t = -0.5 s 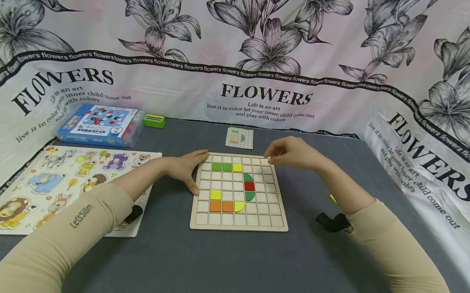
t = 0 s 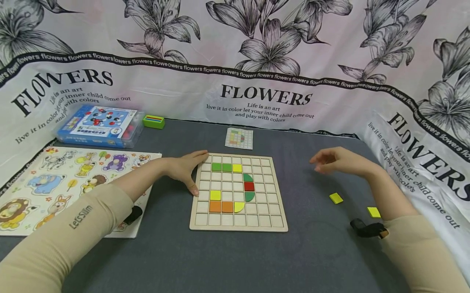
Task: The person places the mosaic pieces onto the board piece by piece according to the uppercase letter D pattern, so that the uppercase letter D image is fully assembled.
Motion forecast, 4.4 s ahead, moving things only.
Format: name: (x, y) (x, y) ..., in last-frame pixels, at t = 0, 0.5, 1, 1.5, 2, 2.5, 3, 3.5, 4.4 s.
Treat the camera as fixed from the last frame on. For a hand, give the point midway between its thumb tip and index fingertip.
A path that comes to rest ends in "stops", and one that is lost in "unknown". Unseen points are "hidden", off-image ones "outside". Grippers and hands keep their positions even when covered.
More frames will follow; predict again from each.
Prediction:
yellow square mosaic piece: (336, 198) (336, 198) (336, 198) (336, 198) (334, 200) (333, 190) (299, 175) (261, 177) (220, 178)
right hand: (315, 166) (334, 186) (336, 195) (336, 197) (337, 200) (334, 188) (298, 174) (261, 177) (221, 177)

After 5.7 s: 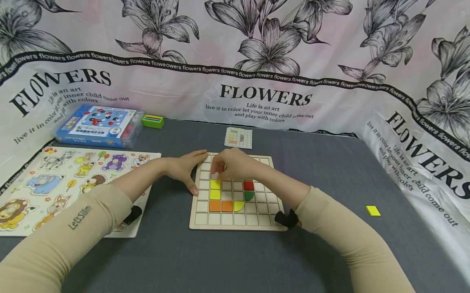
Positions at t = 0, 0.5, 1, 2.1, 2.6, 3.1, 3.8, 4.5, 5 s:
yellow square mosaic piece: (373, 211) (373, 211) (373, 211) (373, 211) (373, 211) (373, 210) (364, 203) (275, 174) (233, 169)
right hand: (219, 177) (246, 164) (293, 155) (369, 197) (371, 205) (373, 208) (366, 200) (276, 174) (234, 167)

